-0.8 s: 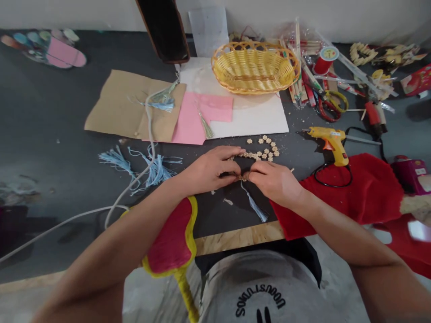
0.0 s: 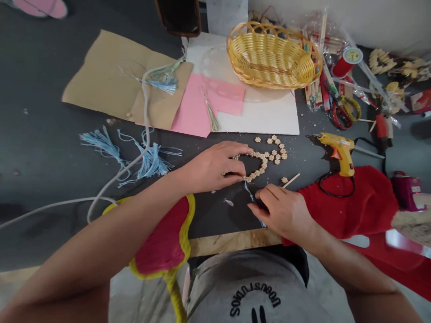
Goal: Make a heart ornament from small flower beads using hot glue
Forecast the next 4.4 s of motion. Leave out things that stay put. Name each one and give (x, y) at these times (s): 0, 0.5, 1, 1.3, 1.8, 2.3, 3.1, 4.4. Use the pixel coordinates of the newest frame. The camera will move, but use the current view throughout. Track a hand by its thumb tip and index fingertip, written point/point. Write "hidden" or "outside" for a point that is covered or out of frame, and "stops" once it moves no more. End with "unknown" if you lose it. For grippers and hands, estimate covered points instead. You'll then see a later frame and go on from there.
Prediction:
light blue tassel: (255, 202) (253, 197) (252, 196) (253, 195) (257, 187) (251, 181) (257, 191) (255, 202)
left hand: (243, 176)/(242, 178) (243, 175)/(242, 178) (247, 180)/(245, 174) (253, 180)/(247, 177) (254, 177)/(245, 175) (253, 175)/(247, 172) (251, 182)/(246, 176) (243, 180)/(258, 176)
right hand: (252, 201)/(261, 202) (257, 202)/(261, 207) (255, 199)/(259, 203) (257, 198)/(260, 202) (265, 192)/(263, 196) (251, 185)/(250, 185) (261, 201)/(262, 201) (262, 216)/(262, 219)

